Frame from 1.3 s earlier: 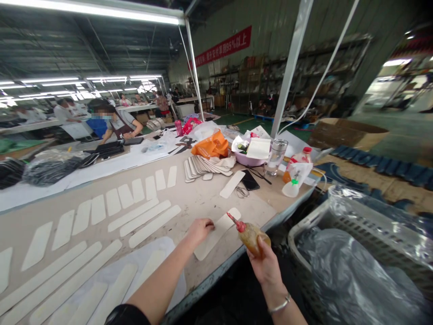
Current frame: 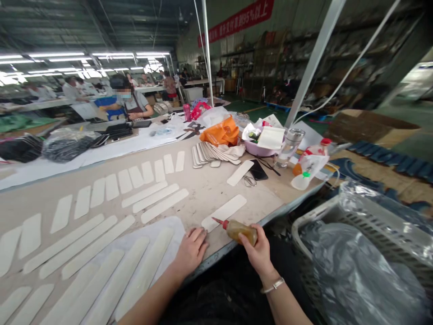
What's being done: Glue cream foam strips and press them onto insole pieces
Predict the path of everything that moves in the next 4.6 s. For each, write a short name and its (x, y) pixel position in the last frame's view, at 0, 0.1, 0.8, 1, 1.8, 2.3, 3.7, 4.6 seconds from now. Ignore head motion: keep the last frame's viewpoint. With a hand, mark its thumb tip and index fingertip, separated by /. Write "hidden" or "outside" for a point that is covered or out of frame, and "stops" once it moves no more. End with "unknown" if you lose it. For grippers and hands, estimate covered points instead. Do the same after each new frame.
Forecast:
amber glue squeeze bottle with red nozzle: (239, 231) (233, 234) (225, 234) (232, 229) (251, 212) (226, 236) (234, 232) (260, 210)
right hand: (242, 235)/(249, 228) (237, 238)/(241, 232) (231, 240)/(228, 237) (239, 235)/(234, 231) (255, 216)/(256, 212) (229, 240)/(228, 235) (239, 237)/(237, 234) (262, 213)/(264, 209)

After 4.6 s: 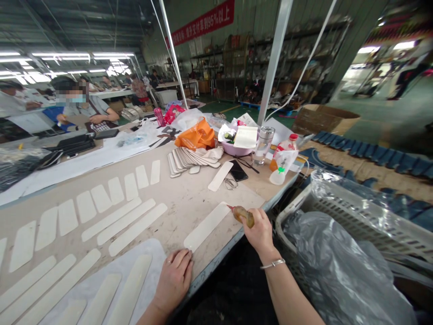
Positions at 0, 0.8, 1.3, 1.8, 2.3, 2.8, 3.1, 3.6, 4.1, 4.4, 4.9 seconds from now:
amber glue squeeze bottle with red nozzle: (242, 215) (228, 234) (245, 223) (251, 221) (252, 218) (263, 219) (268, 220) (273, 218) (266, 217) (260, 216) (231, 234)
cream foam strip: (221, 176) (221, 176) (221, 176) (221, 176) (221, 176) (221, 176) (221, 176) (221, 176) (220, 176) (218, 181) (188, 238)
cream foam strip: (207, 227) (208, 227) (207, 226) (203, 217) (179, 221) (223, 225) (244, 212) (254, 195) stops
left hand: (190, 265)/(194, 256) (190, 265)/(194, 255) (188, 254)/(190, 259) (179, 235)/(178, 239) (155, 248)/(156, 251) (209, 256)/(209, 259) (231, 234)/(232, 235) (245, 216)/(244, 216) (215, 189)/(213, 191) (210, 196)/(210, 198) (169, 279)/(175, 276)
right hand: (244, 218)/(246, 214) (232, 236)/(231, 232) (245, 223)/(253, 219) (252, 220)/(259, 218) (252, 217)/(259, 215) (267, 219)/(270, 217) (274, 220)/(274, 216) (278, 220)/(278, 216) (271, 217)/(271, 213) (265, 217)/(267, 212) (233, 237)/(240, 226)

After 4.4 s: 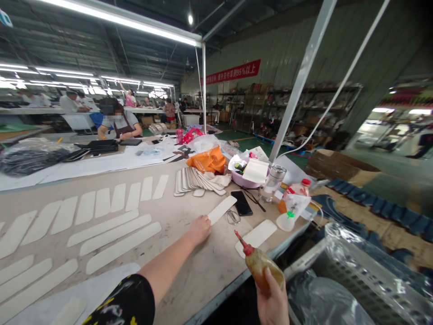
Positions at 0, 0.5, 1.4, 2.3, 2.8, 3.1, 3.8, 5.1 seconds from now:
amber glue squeeze bottle with red nozzle: (262, 267) (224, 283) (175, 307) (196, 287) (170, 323) (191, 312) (191, 299) (212, 283)
cream foam strip: (221, 210) (172, 276) (169, 278) (171, 278) stops
left hand: (209, 226)/(209, 227) outside/(146, 324) outside/(148, 319) outside/(148, 319) stops
right hand: (268, 271)/(270, 265) (226, 288)/(236, 276) (184, 315)/(177, 311) (201, 293)/(201, 287) outside (197, 319)/(195, 312) (197, 306)/(195, 301) (216, 289)/(217, 282)

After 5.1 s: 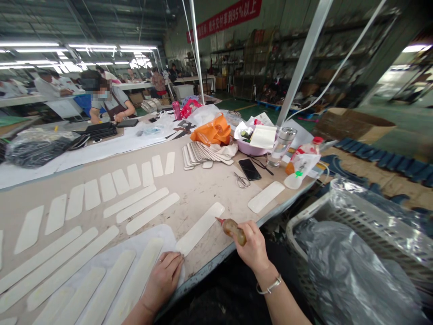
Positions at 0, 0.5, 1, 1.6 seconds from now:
amber glue squeeze bottle with red nozzle: (233, 230) (230, 224) (247, 220) (244, 226)
left hand: (180, 264)/(185, 259) (180, 263)/(186, 258) (179, 263)/(182, 259) (190, 254)/(186, 239)
right hand: (237, 234)/(236, 229) (235, 229)/(233, 224) (253, 219)/(248, 215) (251, 225)/(243, 223)

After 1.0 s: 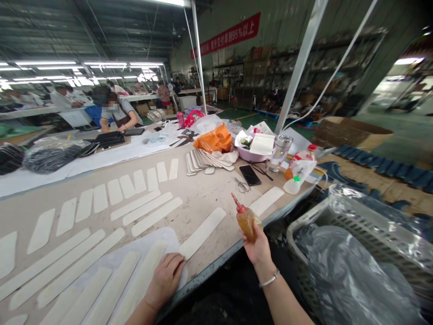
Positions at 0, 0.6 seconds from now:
left hand: (182, 263)/(185, 260) (193, 253)/(189, 239)

